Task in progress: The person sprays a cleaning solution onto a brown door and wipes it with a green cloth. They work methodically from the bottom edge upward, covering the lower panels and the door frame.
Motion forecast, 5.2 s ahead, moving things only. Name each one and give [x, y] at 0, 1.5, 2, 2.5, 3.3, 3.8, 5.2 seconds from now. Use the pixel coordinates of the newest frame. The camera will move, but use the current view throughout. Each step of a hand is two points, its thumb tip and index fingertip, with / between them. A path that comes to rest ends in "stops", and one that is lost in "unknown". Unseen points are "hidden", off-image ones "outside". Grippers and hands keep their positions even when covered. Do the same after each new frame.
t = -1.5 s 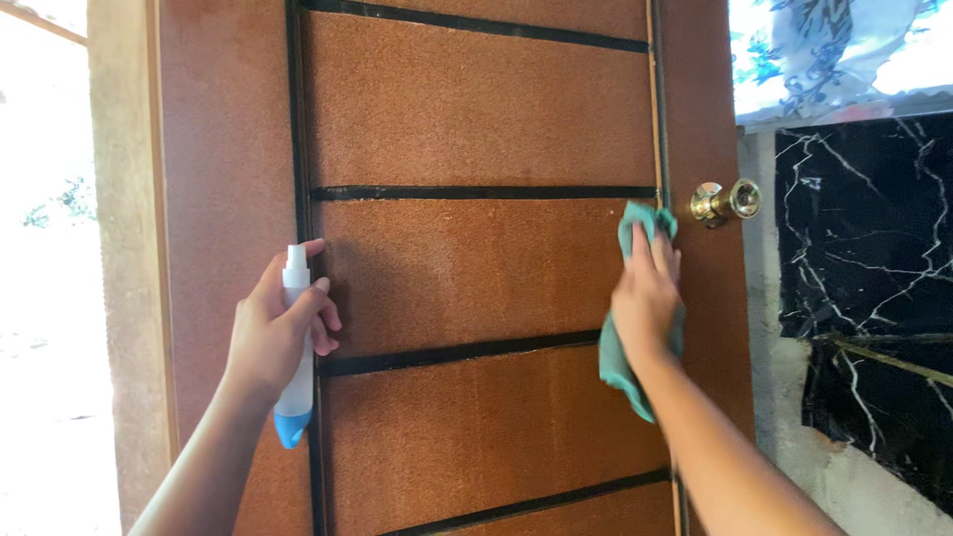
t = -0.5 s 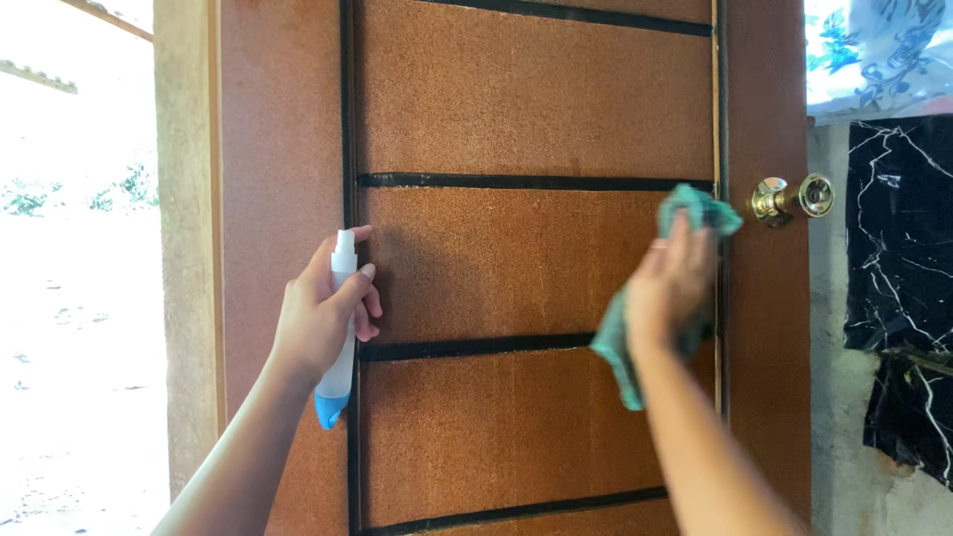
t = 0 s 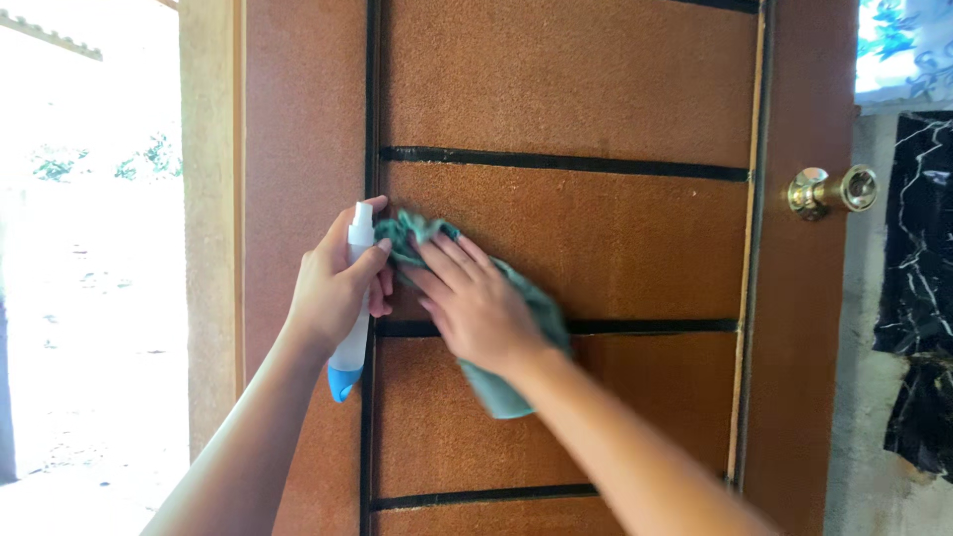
white spray bottle with blue base: [353, 305] [173, 373] [176, 425] [207, 450] outside [285, 504] [615, 355]
green cloth: [484, 310] [363, 364] [383, 357] [366, 497] [359, 512] [466, 433] [765, 309]
left hand: [388, 247]/[385, 204] [193, 291]/[203, 294] [219, 345]/[228, 343] [235, 372]/[239, 375] [241, 489]/[236, 496] [321, 437]/[309, 439] [649, 311]/[622, 307]
right hand: [427, 300]/[413, 264] [292, 388]/[258, 364] [311, 363]/[259, 349] [282, 526]/[246, 492] [303, 522]/[269, 496] [437, 414]/[416, 396] [745, 256]/[790, 222]

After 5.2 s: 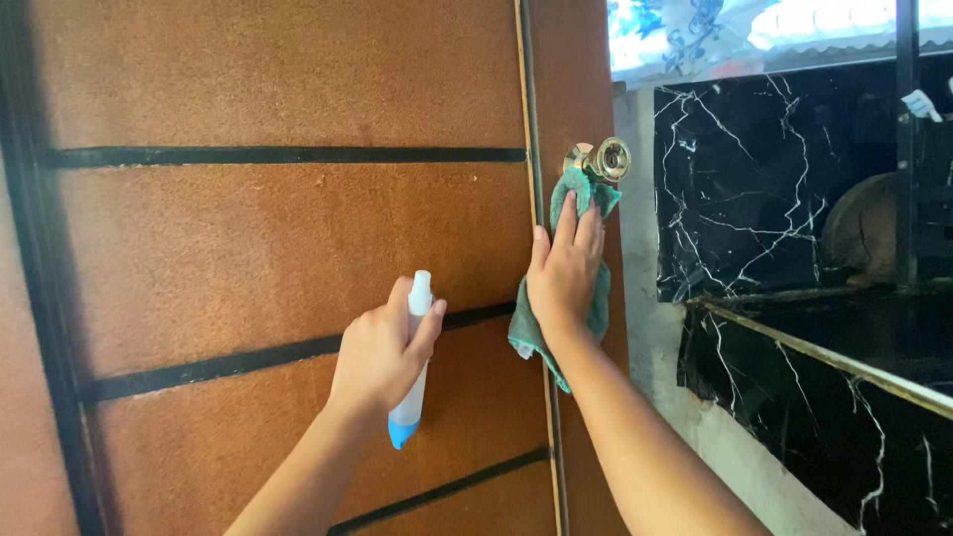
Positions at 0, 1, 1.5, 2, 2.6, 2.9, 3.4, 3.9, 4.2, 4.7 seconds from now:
white spray bottle with blue base: [412, 360] [434, 335] [439, 336] [437, 334] [438, 340] [441, 339] [440, 342] [436, 346] [436, 345] [423, 347]
green cloth: [563, 283] [572, 311] [589, 264] [596, 297] [583, 273] [575, 272] [553, 175] [627, 226] [603, 219] [558, 226]
left hand: [440, 307]/[419, 306] [463, 277]/[451, 289] [468, 279]/[454, 288] [466, 280]/[450, 288] [467, 284]/[453, 290] [469, 285]/[456, 282] [468, 289]/[460, 271] [468, 289]/[456, 276] [468, 286]/[453, 290] [446, 281]/[434, 293]
right hand: [540, 233]/[572, 197] [561, 273]/[564, 235] [591, 201]/[605, 172] [604, 245]/[625, 213] [585, 217]/[603, 182] [579, 223]/[597, 180] [534, 133]/[557, 80] [613, 192]/[613, 143] [593, 124]/[608, 129] [513, 180]/[514, 160]

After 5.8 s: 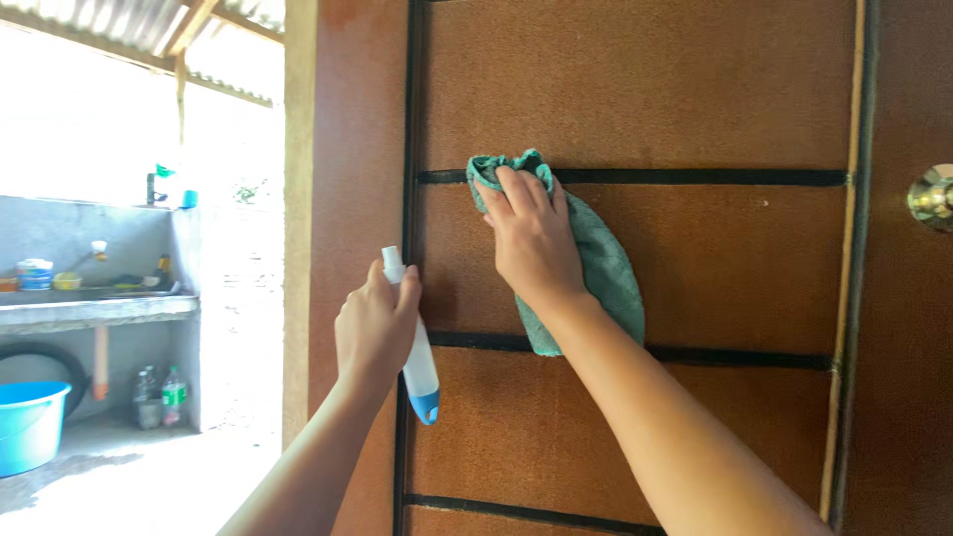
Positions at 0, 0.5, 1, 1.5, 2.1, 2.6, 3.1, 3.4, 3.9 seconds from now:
white spray bottle with blue base: [411, 337] [374, 297] [360, 263] [367, 179] [368, 89] [355, 92] [361, 71] [362, 76] [367, 84]
green cloth: [566, 256] [526, 255] [501, 243] [472, 152] [473, 102] [555, 112] [507, 109] [475, 124] [608, 100]
left hand: [412, 268]/[396, 288] [384, 231]/[364, 242] [380, 197]/[364, 213] [386, 114]/[372, 134] [393, 37]/[374, 59] [397, 49]/[379, 65] [403, 24]/[394, 47] [398, 33]/[393, 50] [402, 41]/[385, 61]
right hand: [488, 217]/[482, 180] [457, 215]/[438, 185] [421, 215]/[409, 169] [430, 98]/[423, 51] [429, 90]/[413, 46] [548, 95]/[523, 69] [489, 103]/[478, 70] [483, 110]/[469, 77] [571, 111]/[556, 52]

